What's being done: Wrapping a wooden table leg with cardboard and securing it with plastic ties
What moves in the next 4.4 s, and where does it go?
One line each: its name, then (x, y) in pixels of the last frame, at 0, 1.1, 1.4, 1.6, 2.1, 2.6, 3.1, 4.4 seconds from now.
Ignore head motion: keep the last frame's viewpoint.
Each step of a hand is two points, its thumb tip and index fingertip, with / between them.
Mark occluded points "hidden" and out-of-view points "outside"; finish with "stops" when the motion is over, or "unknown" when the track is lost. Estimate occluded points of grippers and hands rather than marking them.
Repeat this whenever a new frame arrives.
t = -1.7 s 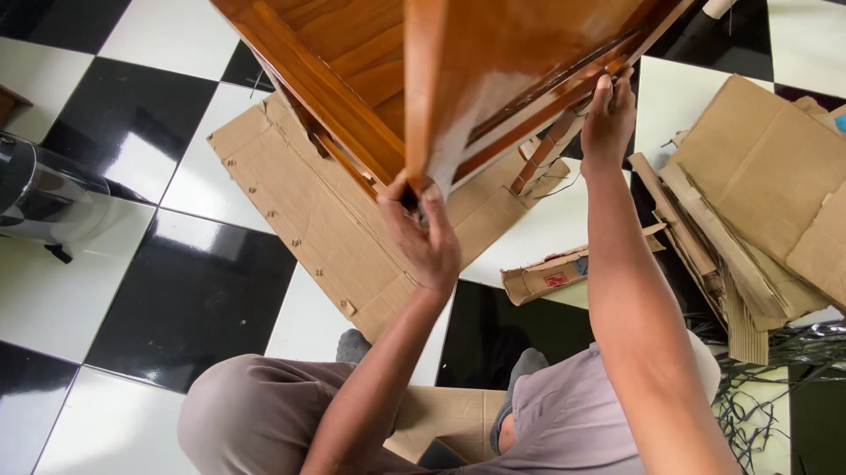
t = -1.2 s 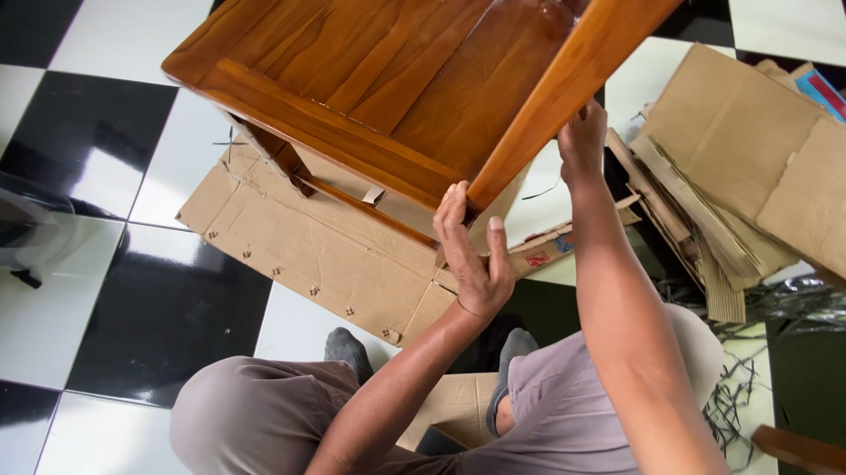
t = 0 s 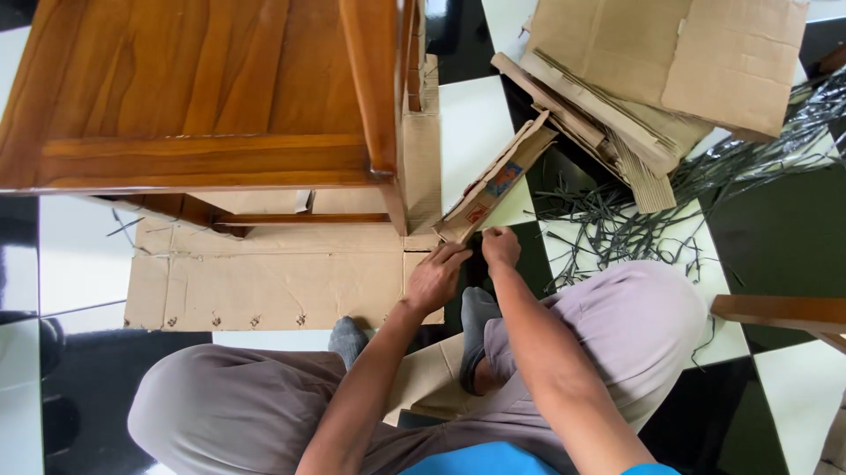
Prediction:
cardboard strip with red and blue print: (492, 193) (504, 187) (506, 195) (518, 196) (513, 152) (472, 203) (401, 206) (404, 209)
plain folded cardboard strip: (494, 166) (509, 164) (512, 168) (519, 173) (493, 207) (461, 195) stops
black plastic tie: hidden hidden hidden hidden hidden hidden (418, 164) (438, 144)
left hand: (456, 265)/(471, 252) (464, 228)/(448, 215) (467, 238)/(467, 224) (473, 240)/(473, 226) (470, 220)/(446, 186) (464, 230)/(453, 204) (410, 218)/(386, 200) (424, 210)/(412, 193)
right hand: (487, 226)/(490, 229) (501, 230)/(508, 223) (498, 238)/(504, 238) (493, 240)/(492, 246) (525, 200)/(525, 207) (500, 167)/(496, 205) (409, 193)/(420, 167) (447, 158)/(448, 149)

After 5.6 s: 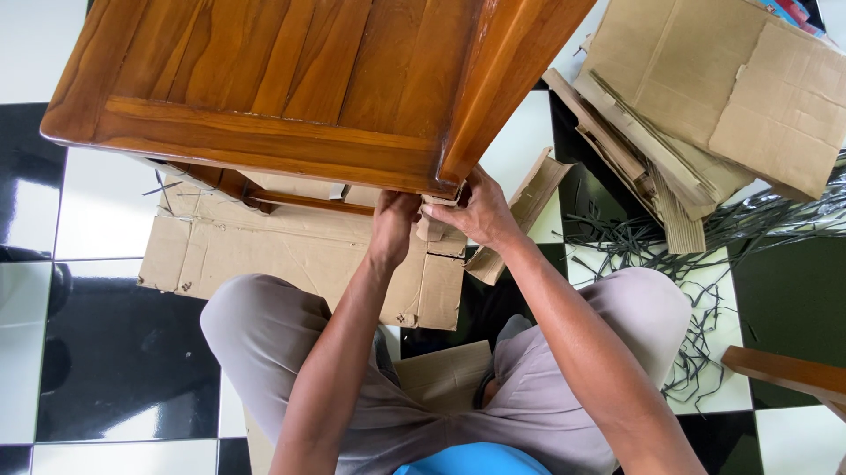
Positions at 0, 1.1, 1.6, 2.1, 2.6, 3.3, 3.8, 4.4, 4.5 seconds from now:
cardboard strip with red and blue print: (434, 218) (429, 216) (431, 212) (439, 203) stops
black plastic tie: (420, 208) (414, 201) (392, 199) (432, 202) (443, 200) (438, 214) (444, 221) stops
left hand: (413, 198)/(415, 190) (413, 184)/(418, 188) (399, 195)/(405, 200) (427, 201)/(427, 203) (437, 203)/(432, 205) (448, 210)/(446, 211) (448, 227)/(445, 227) (445, 231)/(440, 221) (440, 228)/(433, 217)
right hand: (425, 215)/(441, 172) (424, 212)/(439, 170) (425, 206)/(446, 167) (445, 202)/(459, 195) (446, 201)/(447, 204) (445, 238)/(443, 247) (456, 213)/(449, 208) (438, 213)/(435, 217) (443, 215)/(440, 220)

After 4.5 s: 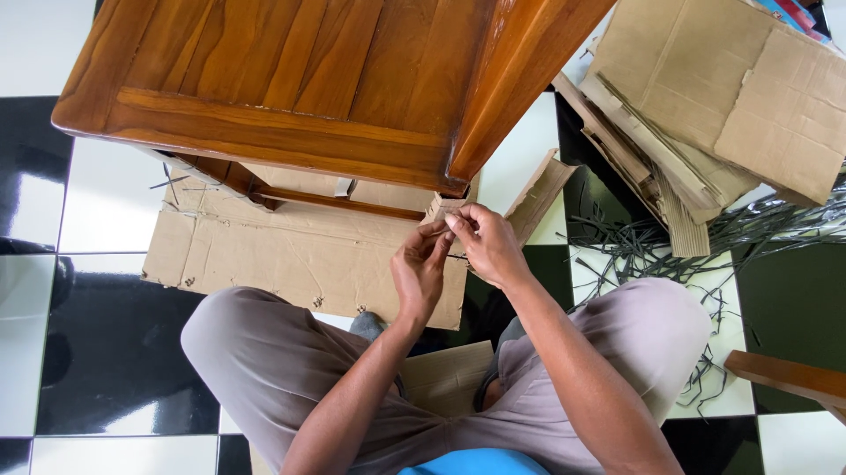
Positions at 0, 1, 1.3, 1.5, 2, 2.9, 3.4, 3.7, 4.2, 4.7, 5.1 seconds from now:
black plastic tie: (448, 228) (448, 215) (448, 215) (448, 215) (446, 216) (445, 212) (449, 213) (452, 209) (446, 207) (458, 202) (455, 205)
left hand: (449, 235)/(441, 223) (449, 214)/(451, 224) (447, 216)/(450, 225) (448, 216)/(450, 224) (448, 217)/(448, 229) (432, 213)/(442, 212) (456, 226)/(451, 219) (441, 217)/(438, 216) (426, 217)/(432, 220) (449, 230)/(456, 233) (447, 229)/(452, 234)
right hand: (452, 221)/(449, 226) (467, 239)/(454, 215) (469, 234)/(453, 216) (462, 233)/(450, 215) (458, 221)/(453, 218) (457, 218)/(456, 215) (463, 221)/(455, 218) (476, 213)/(469, 209) (468, 205)/(464, 203) stops

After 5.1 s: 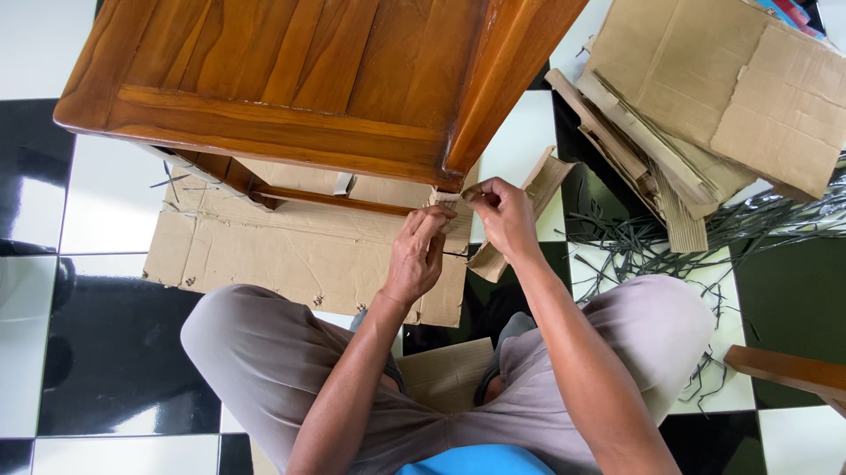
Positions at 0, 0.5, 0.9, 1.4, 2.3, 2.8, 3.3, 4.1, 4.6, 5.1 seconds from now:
left hand: (446, 225)/(451, 230) (448, 224)/(449, 227) (447, 217)/(453, 209) (451, 217)/(458, 206) (447, 214)/(455, 209) (449, 213)/(455, 210) (449, 213)/(453, 209) (448, 213)/(451, 210) (437, 210)/(441, 206) (434, 212)/(436, 209)
right hand: (470, 199)/(467, 196) (462, 216)/(453, 212) (462, 211)/(456, 210) (466, 210)/(462, 210) (468, 206)/(463, 202) (467, 207)/(464, 205) (466, 210)/(462, 206) (459, 217)/(456, 211) (474, 205)/(481, 197) (481, 210)/(483, 203)

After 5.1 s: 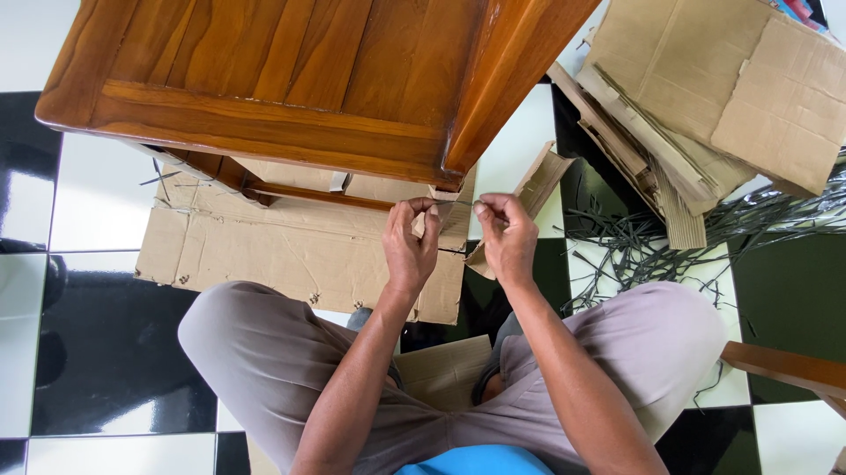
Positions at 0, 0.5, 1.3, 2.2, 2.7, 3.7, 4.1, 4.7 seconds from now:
black plastic tie: hidden hidden hidden (580, 307) (575, 271) (500, 247) (452, 240) (478, 204)
left hand: (431, 209)/(434, 207) (467, 226)/(457, 226) (494, 259)/(489, 257) (504, 321)/(502, 315) (535, 270)/(537, 267) (501, 249)/(503, 256) (437, 235)/(440, 243) (437, 184)/(436, 189)
right hand: (479, 207)/(481, 201) (465, 237)/(457, 233) (537, 271)/(535, 266) (572, 317)/(571, 313) (574, 270)/(573, 261) (505, 229)/(503, 231) (479, 243)/(482, 246) (455, 170)/(460, 174)

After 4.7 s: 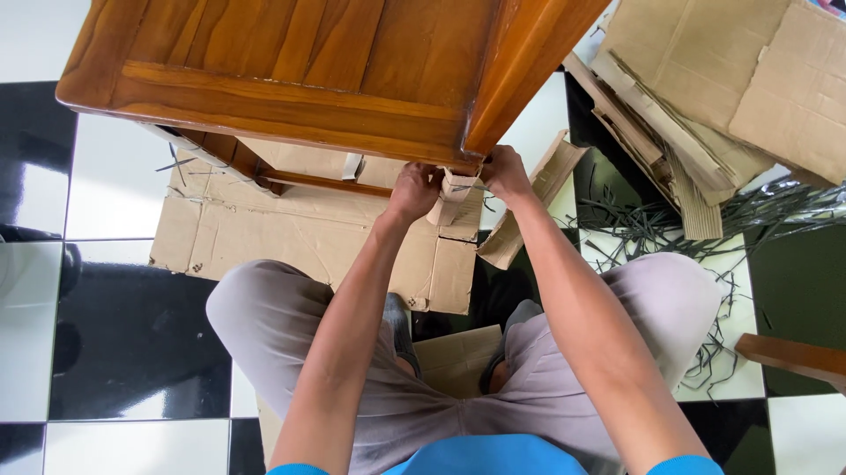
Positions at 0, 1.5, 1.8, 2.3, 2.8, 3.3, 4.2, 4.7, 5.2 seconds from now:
black plastic tie: (484, 193) (429, 181) (432, 207) (451, 224) (450, 228) (446, 224) (454, 219) (450, 211) (449, 207)
left hand: (443, 173)/(442, 178) (415, 185)/(416, 191) (435, 206)/(436, 205) (448, 217)/(444, 215) (452, 222)/(448, 219) (455, 228)/(451, 223) (458, 229)/(458, 224) (452, 218)/(449, 221) (435, 209)/(447, 211)
right hand: (462, 158)/(466, 162) (476, 173)/(473, 178) (478, 196)/(473, 201) (460, 231)/(457, 234) (446, 245)/(444, 249) (445, 212)/(448, 212) (463, 217)/(456, 211) (459, 216)/(452, 215) (457, 214)/(458, 210)

